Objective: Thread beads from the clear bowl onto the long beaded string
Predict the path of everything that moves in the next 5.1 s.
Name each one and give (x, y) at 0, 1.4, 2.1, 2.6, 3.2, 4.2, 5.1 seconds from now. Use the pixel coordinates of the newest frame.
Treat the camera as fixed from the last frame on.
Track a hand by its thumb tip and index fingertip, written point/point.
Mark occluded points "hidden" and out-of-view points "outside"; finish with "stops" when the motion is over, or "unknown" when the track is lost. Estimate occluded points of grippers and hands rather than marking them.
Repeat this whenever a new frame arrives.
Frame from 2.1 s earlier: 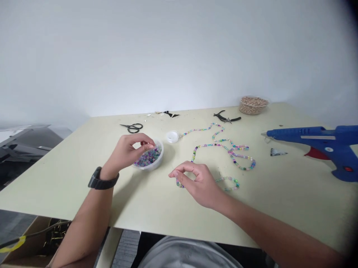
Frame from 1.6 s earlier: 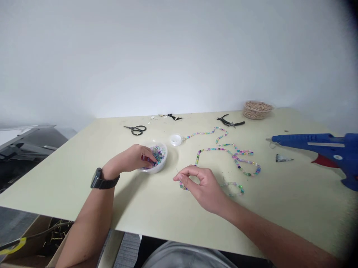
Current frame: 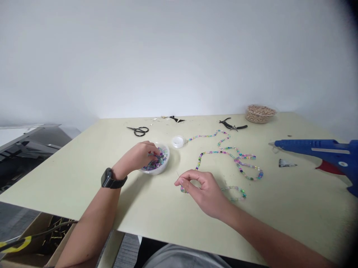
small pink bead: hidden (166, 163) (176, 177) (177, 177) (175, 176) (178, 182) hidden
left hand: (154, 156)/(159, 158) (167, 165)/(165, 163) (176, 181)/(176, 176) (176, 181)/(176, 176) (176, 180)/(175, 176) (178, 184)/(178, 181) (183, 172)/(174, 181)

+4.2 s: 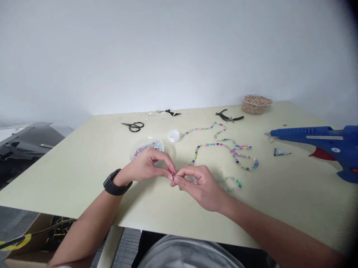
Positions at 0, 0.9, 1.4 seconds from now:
left hand: (174, 179)/(174, 175) (179, 166)/(170, 175) (182, 175)/(173, 183)
right hand: (175, 177)/(172, 187) (174, 174)/(171, 180) (176, 175)/(174, 186)

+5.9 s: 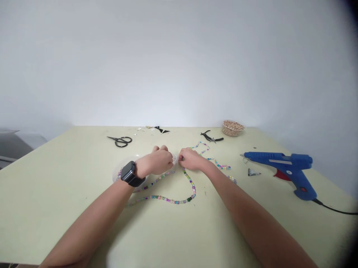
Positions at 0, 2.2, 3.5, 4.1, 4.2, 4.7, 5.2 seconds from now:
white spool of clear thread: (173, 159) (162, 159) (164, 151) (157, 148) (156, 148) (147, 144) (149, 146)
left hand: (171, 164)/(165, 172) (158, 164)/(152, 167) (162, 156)/(157, 154) (152, 151)/(148, 151) (151, 151)/(147, 150) (147, 147)/(142, 145) (150, 144)/(144, 147)
right hand: (178, 160)/(178, 158) (185, 153)/(181, 154) (175, 157)/(178, 155) (178, 160)/(178, 154) unknown

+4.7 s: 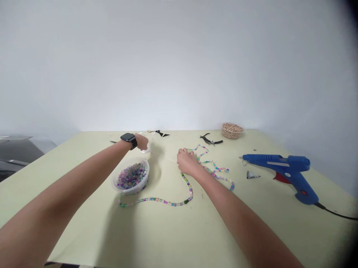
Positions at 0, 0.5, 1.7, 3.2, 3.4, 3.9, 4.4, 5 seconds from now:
long multicolored beaded string: (185, 176) (185, 177) (186, 167) stops
left hand: (147, 151)/(142, 148) (150, 148)/(143, 151) (159, 141)/(153, 154) (157, 144)/(151, 156) (155, 143)/(149, 156) (154, 142)/(147, 155) stops

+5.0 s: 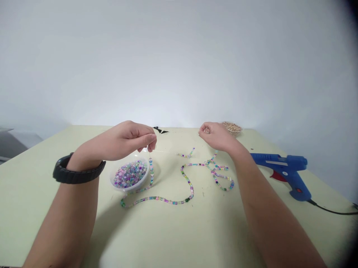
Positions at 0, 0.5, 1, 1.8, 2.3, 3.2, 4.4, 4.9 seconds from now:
long multicolored beaded string: (188, 165) (189, 165) (187, 165) (183, 165) (181, 166) (182, 164) (183, 163) (159, 156)
left hand: (156, 140)/(149, 153) (156, 140)/(149, 152) (152, 138)/(145, 154) (143, 139)/(137, 154) stops
right hand: (201, 133)/(202, 136) (212, 123)/(211, 128) (213, 121)/(211, 126) (203, 100)/(207, 101) (208, 84)/(213, 90) (191, 125)/(194, 124) (189, 129)/(191, 127) (191, 133)/(193, 130)

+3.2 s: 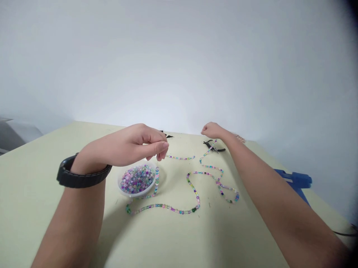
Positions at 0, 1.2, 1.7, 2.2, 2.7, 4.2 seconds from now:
long multicolored beaded string: (194, 173) (191, 171) (185, 167) (196, 177) (200, 175) (209, 178)
left hand: (167, 148)/(159, 163) (169, 147)/(159, 162) (168, 147)/(159, 162) (170, 151)/(162, 164) (173, 153)/(164, 165) (177, 156)/(168, 168)
right hand: (199, 133)/(202, 132) (195, 136)/(197, 134) (197, 140)/(198, 138) (204, 167)/(204, 164) (220, 161)/(221, 163) (270, 112)/(267, 118)

